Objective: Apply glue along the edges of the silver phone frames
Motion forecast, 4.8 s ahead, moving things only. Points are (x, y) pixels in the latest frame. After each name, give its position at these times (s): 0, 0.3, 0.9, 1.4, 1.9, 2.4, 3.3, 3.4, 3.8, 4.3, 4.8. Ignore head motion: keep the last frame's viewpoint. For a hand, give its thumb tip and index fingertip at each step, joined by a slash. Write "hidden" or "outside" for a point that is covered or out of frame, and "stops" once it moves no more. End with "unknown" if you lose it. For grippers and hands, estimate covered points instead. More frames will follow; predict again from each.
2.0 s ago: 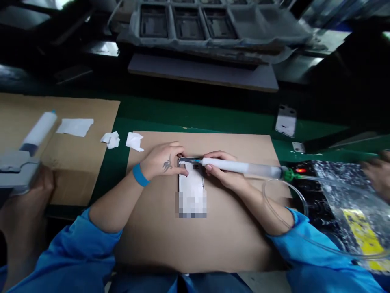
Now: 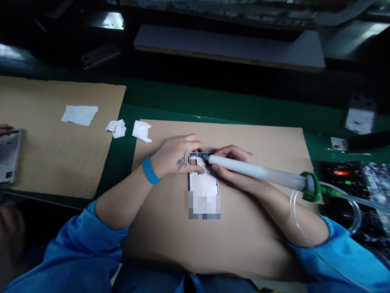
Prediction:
white glue syringe with green cap: (259, 173) (260, 173) (261, 172) (264, 171) (267, 173) (272, 173) (271, 171) (272, 171) (271, 171) stops
right hand: (211, 165)/(216, 160) (210, 165)/(215, 160) (210, 164)/(216, 159) (210, 163)/(218, 160) (212, 164)/(219, 160) stops

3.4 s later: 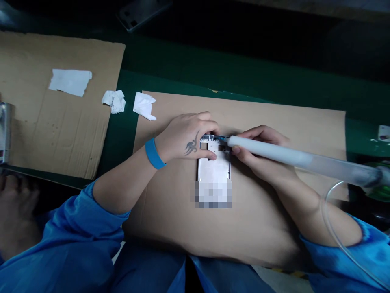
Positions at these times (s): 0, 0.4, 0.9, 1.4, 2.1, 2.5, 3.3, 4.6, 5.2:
white glue syringe with green cap: (303, 160) (302, 160) (301, 160) (298, 159) (296, 160) (298, 160) (303, 163) (206, 161) (201, 150)
silver phone frame: (214, 170) (212, 171) (210, 171) (207, 171) (208, 172) (209, 171) (205, 153) (323, 27) (323, 27)
left hand: (214, 158)/(215, 138) (214, 158)/(216, 137) (215, 159)/(216, 137) (215, 159)/(214, 136) (216, 159)/(215, 137) (215, 159)/(215, 136) (213, 126)/(203, 99) (220, 118)/(195, 114) (276, 14)/outside
right hand: (227, 144)/(238, 142) (225, 144)/(235, 141) (224, 145)/(235, 141) (225, 146)/(236, 142) (223, 147)/(234, 144) (225, 146)/(236, 142) (250, 136)/(249, 118) (198, 152)/(198, 127) (193, 149)/(197, 119)

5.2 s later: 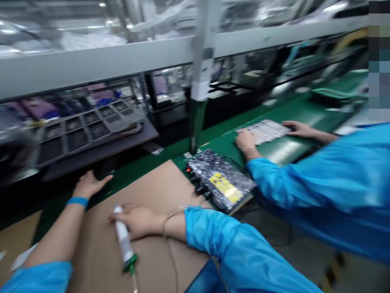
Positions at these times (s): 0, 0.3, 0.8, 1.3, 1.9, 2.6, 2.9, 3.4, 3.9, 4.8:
white glue syringe with green cap: (124, 238) (128, 222) (135, 201) (141, 189) (151, 205) (150, 209) (151, 213) stops
silver phone frame: (108, 168) (112, 179) (120, 196) (128, 216) (167, 237) (170, 241) (170, 243) stops

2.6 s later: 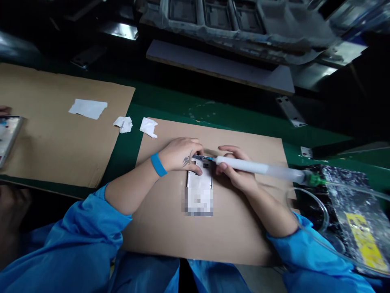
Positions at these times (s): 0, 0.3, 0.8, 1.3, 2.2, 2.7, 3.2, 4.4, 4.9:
white glue syringe with green cap: (262, 168) (252, 171) (248, 171) (248, 171) (247, 171) (249, 170) stops
right hand: (216, 161)/(219, 154) (208, 163)/(212, 160) (206, 162)/(210, 158) (205, 163)/(209, 159) (205, 164)/(210, 162) (206, 163)/(211, 161) (208, 163)/(212, 161) (208, 160)/(214, 159) (207, 161)/(212, 158)

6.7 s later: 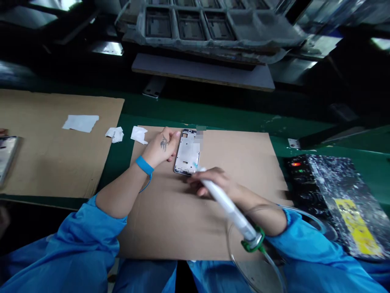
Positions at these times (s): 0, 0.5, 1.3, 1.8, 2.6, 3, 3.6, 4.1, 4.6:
white glue syringe with green cap: (229, 208) (203, 174) (193, 175) (205, 173) (241, 164) (244, 157) (235, 166) (235, 166) (238, 166)
silver phone frame: (188, 151) (281, 108) (281, 108) (281, 108) (281, 108) (281, 108) (281, 108) (281, 108) hidden
silver phone frame: (155, 86) (155, 86) (155, 86) (160, 87) (186, 163) (197, 182) (198, 191) stops
left hand: (181, 131)/(175, 139) (184, 133)/(179, 132) (176, 80)/(161, 83) (167, 97)/(145, 75) (184, 156)/(177, 144) (190, 172)/(182, 155) (196, 175)/(187, 161) stops
right hand: (196, 193)/(190, 178) (191, 160)/(187, 150) (180, 160)/(177, 145) (191, 156)/(187, 143) (220, 149)/(208, 138) (210, 155)/(207, 151) (194, 164)/(199, 159) stops

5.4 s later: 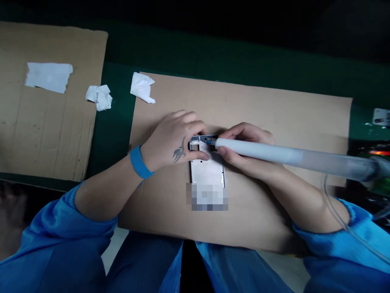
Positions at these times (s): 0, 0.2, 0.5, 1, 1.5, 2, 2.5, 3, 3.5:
white glue syringe with green cap: (296, 157) (296, 157) (298, 155) (300, 155) (299, 155) (298, 153) (290, 156) (308, 156) (259, 192)
silver phone frame: (207, 173) (207, 172) (207, 171) (206, 171) (207, 172) (207, 172) (206, 172) (207, 172) (201, 163)
left hand: (212, 162)/(201, 138) (215, 161)/(199, 138) (216, 160)/(200, 138) (217, 160)/(199, 139) (216, 162)/(200, 139) (212, 163)/(201, 138) (212, 163)/(201, 138) (215, 159)/(201, 135) (188, 131)/(170, 127)
right hand: (213, 147)/(222, 144) (213, 147)/(221, 143) (214, 147)/(222, 143) (214, 145)/(225, 143) (214, 144)/(224, 141) (214, 142)/(225, 140) (211, 145)/(220, 140) (220, 141)/(229, 137) (211, 175)/(206, 151)

